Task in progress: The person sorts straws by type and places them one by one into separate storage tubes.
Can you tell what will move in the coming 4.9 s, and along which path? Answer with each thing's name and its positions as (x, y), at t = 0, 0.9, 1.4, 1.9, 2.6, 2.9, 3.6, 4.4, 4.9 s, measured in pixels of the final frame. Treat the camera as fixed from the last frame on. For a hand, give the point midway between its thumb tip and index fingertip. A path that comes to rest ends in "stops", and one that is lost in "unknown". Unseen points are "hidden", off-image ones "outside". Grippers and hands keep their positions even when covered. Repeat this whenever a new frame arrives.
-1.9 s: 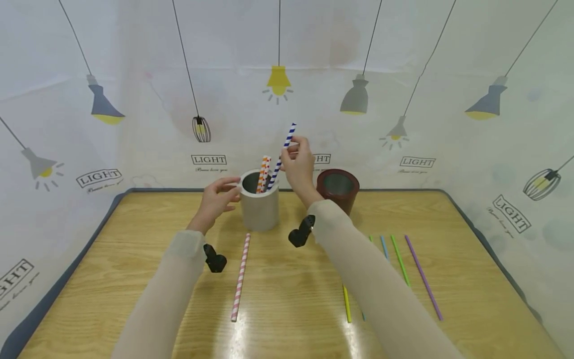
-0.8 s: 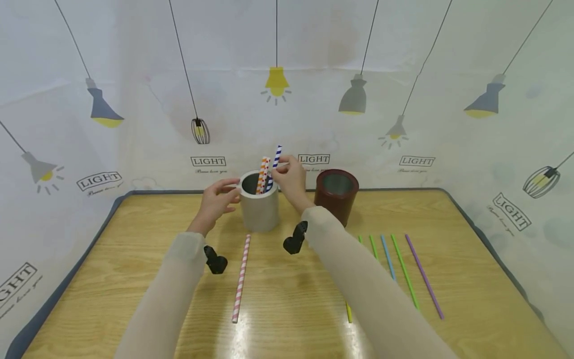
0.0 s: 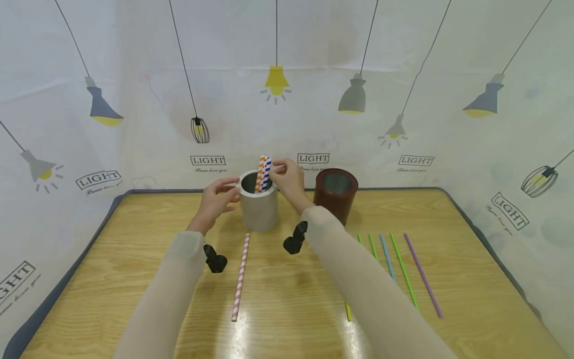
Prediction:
pink and white striped straw: (241, 276) (241, 276) (241, 276) (241, 276) (241, 276) (241, 276) (244, 275) (254, 274) (261, 272)
right hand: (273, 169) (279, 188) (279, 216) (268, 239) (252, 244) (248, 246) (249, 247) (251, 249) (254, 248)

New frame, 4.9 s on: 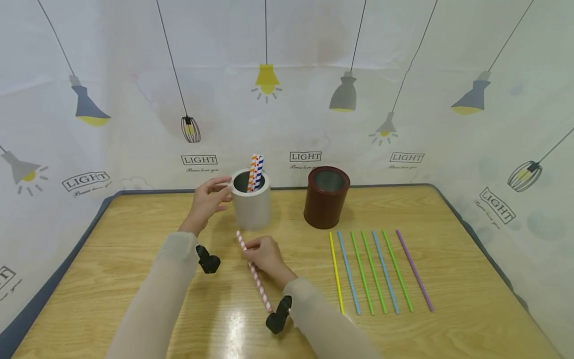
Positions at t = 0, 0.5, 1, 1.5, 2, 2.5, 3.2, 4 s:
pink and white striped straw: (254, 271) (270, 258) (276, 243) (285, 221) (280, 193) (275, 155) (272, 153) (266, 166)
right hand: (247, 247) (265, 234) (275, 219) (283, 199) (281, 173) (280, 141) (280, 137) (269, 163)

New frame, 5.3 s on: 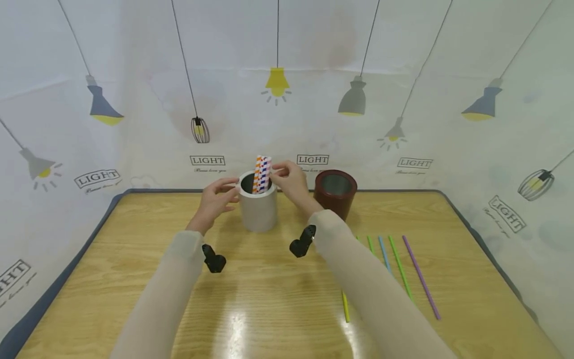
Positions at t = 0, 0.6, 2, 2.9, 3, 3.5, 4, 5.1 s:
yellow straw: (345, 299) (345, 299) (345, 299) (345, 299) (345, 299) (358, 274) (359, 274) (367, 271)
left hand: (242, 183) (243, 187) (307, 189) (322, 181) stops
right hand: (273, 172) (281, 185) (341, 230) (340, 252) (339, 252) (335, 253) (337, 252) (338, 249)

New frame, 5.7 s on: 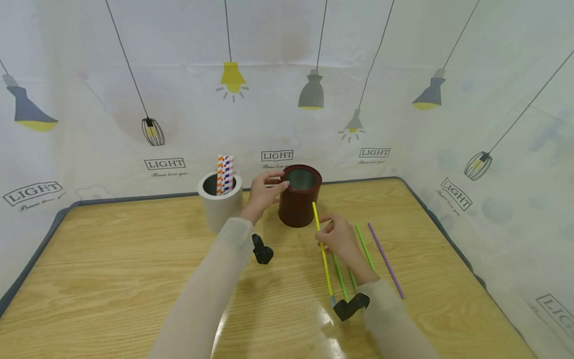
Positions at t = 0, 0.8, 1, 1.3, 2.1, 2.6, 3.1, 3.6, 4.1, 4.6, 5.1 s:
yellow straw: (323, 249) (334, 190) (332, 176) (325, 156) (323, 152) (319, 161) (314, 164) (312, 165) (303, 171) stops
right hand: (318, 225) (333, 172) (332, 160) (326, 141) (325, 143) (319, 156) (314, 162) (312, 163) (311, 164) (313, 169) (318, 183)

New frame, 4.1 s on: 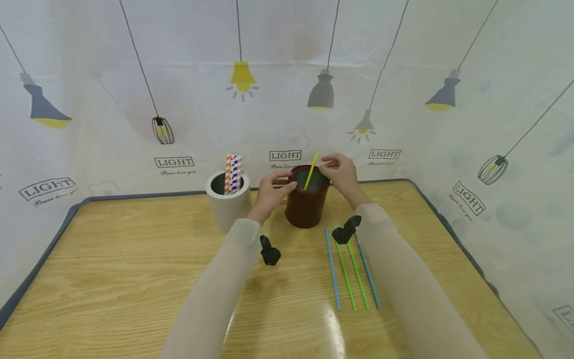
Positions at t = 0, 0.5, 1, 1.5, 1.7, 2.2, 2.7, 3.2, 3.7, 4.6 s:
right hand: (320, 164) (322, 170) (326, 184) (331, 208) (330, 218) (333, 240) (330, 244) (329, 247) stops

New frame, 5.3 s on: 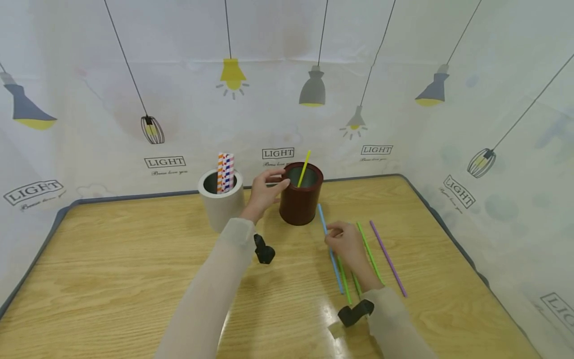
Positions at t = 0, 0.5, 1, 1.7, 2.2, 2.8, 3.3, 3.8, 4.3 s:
light blue straw: (331, 249) (333, 226) (332, 195) (325, 152) (325, 138) (324, 152) (320, 159) (317, 161) (293, 168)
right hand: (327, 231) (330, 208) (332, 181) (325, 141) (326, 131) (325, 148) (319, 159) stops

